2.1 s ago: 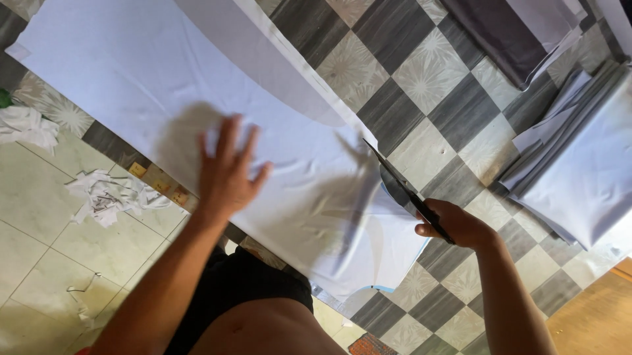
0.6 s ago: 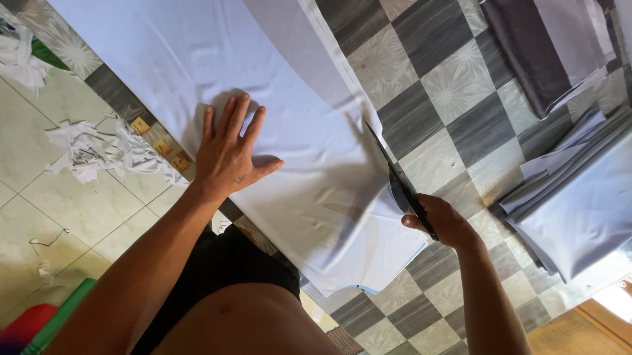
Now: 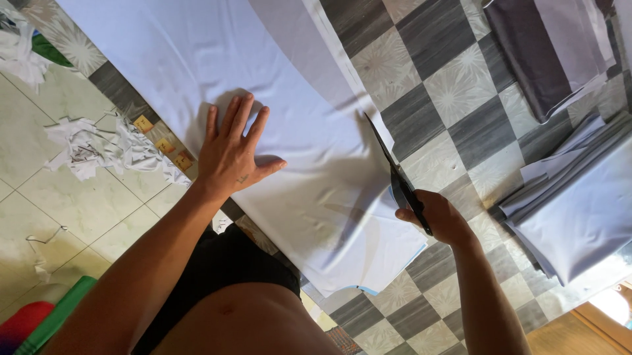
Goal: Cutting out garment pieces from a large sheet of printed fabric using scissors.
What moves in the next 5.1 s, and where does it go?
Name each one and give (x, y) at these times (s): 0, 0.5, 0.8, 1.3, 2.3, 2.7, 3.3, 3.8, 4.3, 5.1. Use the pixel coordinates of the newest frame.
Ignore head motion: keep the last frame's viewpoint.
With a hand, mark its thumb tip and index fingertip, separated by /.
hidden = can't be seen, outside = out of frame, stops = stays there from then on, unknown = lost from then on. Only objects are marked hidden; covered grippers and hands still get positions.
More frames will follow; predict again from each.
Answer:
black tailor's scissors: (398, 176) (396, 168) (395, 162) (391, 155) (379, 129) (375, 119) (371, 109) (356, 95) (351, 85) (345, 63)
left hand: (283, 162)/(266, 109) (283, 161)/(266, 109) (283, 160)/(266, 109) (283, 161)/(266, 109) (283, 163)/(265, 109) (284, 163)/(266, 109) (283, 163)/(265, 109) (180, 68)/(134, 22) (168, 62)/(128, 25) (178, 68)/(129, 23)
right hand: (392, 211)/(408, 214) (393, 203)/(409, 207) (386, 198)/(404, 201) (384, 192)/(403, 196) (374, 166)/(392, 171) (368, 158)/(387, 162) (362, 148)/(383, 155) (359, 139)/(383, 135) (359, 132)/(379, 126) (334, 106)/(362, 117)

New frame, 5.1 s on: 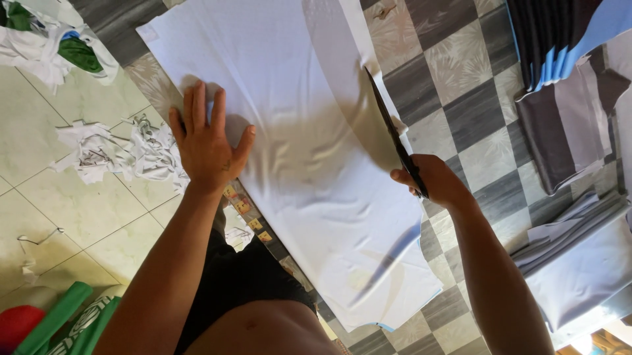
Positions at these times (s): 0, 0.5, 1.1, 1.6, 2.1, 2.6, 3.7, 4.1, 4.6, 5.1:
black tailor's scissors: (396, 136) (388, 125) (380, 104) (374, 92) (371, 77) (364, 63) (354, 27) (347, 6) outside outside
right hand: (385, 173)/(404, 182) (378, 160)/(397, 171) (364, 138)/(385, 152) (363, 127)/(386, 141) (363, 120)/(385, 134) (353, 105)/(379, 119) (337, 67)/(366, 86) (330, 51)/(361, 71) (322, 35)/(354, 59) (324, 38)/(357, 70)

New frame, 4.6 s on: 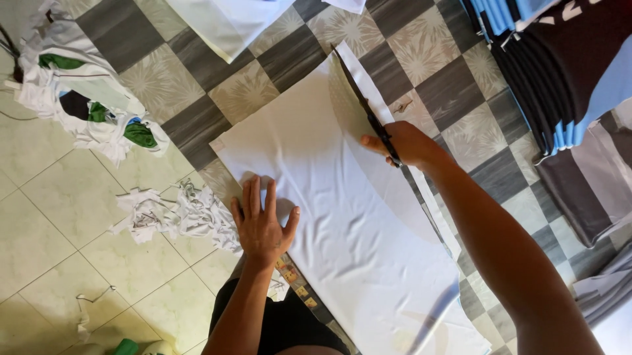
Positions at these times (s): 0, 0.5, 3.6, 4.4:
black tailor's scissors: (369, 112) (371, 119) outside outside
right hand: (355, 135)/(383, 148) (357, 138)/(386, 156) outside (448, 333)/(456, 344)

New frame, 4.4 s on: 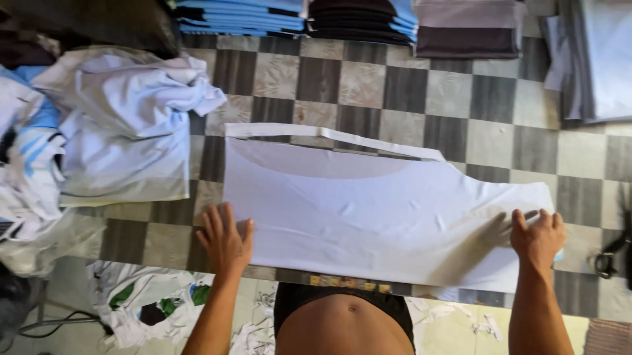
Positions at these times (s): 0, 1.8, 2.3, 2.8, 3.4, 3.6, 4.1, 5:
black tailor's scissors: (618, 247) hidden hidden hidden (294, 128) (292, 126) (287, 131) (292, 128)
narrow white fabric strip: (334, 135) (325, 132) (323, 133) (327, 134) (304, 130) (303, 130) (300, 128) (277, 117)
left hand: (249, 220)/(225, 202) (229, 129)/(231, 119) (227, 126)/(226, 109) (230, 125)/(228, 110) (241, 130)/(230, 115) (242, 131)/(230, 115) (245, 129)/(231, 115) (237, 103)/(228, 102)

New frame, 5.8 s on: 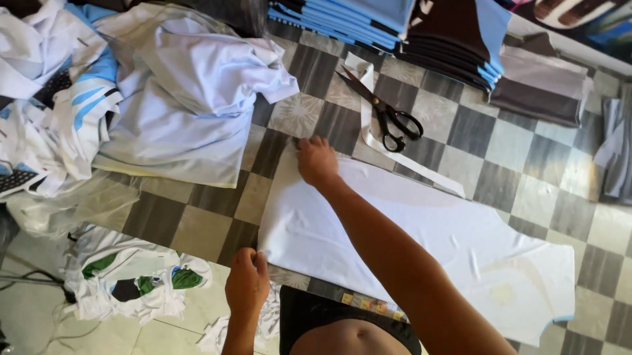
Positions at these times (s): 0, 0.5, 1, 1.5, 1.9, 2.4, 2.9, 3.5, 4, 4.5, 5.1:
white shirt panel with blue edging: (415, 242) (422, 253) (426, 249) (428, 255) (430, 255) (426, 251) (445, 261) (458, 263) (591, 263) outside (630, 141)
left hand: (261, 253)/(259, 259) (378, 298)/(382, 291) (419, 298)/(418, 281) (378, 286)/(363, 286) (389, 234)/(373, 230) (408, 190)/(403, 180) (550, 244)/(545, 232) (447, 308)/(441, 309) outside outside (591, 209)/(581, 199)
right hand: (300, 153)/(300, 143) (436, 193)/(436, 191) (501, 232)/(515, 225) (444, 312)/(446, 314) (396, 307)/(408, 297) (379, 306)/(379, 296) (520, 342)/(518, 335) (508, 332)/(502, 327) outside outside outside

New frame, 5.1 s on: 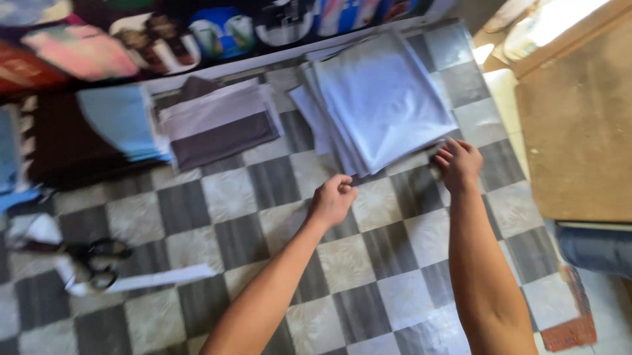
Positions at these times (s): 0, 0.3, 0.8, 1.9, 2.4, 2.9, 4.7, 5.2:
black tailor's scissors: (79, 253) (79, 253) (79, 253) (79, 253) (110, 235) outside hidden outside
narrow white fabric strip: (109, 285) (129, 286) hidden hidden hidden hidden hidden hidden
left hand: (354, 191)/(348, 182) (181, 294)/(164, 275) outside outside unknown
right hand: (448, 136)/(456, 140) (423, 204)/(427, 203) (289, 247)/(298, 239) (136, 305)/(156, 284) (133, 256)/(159, 229) outside unknown

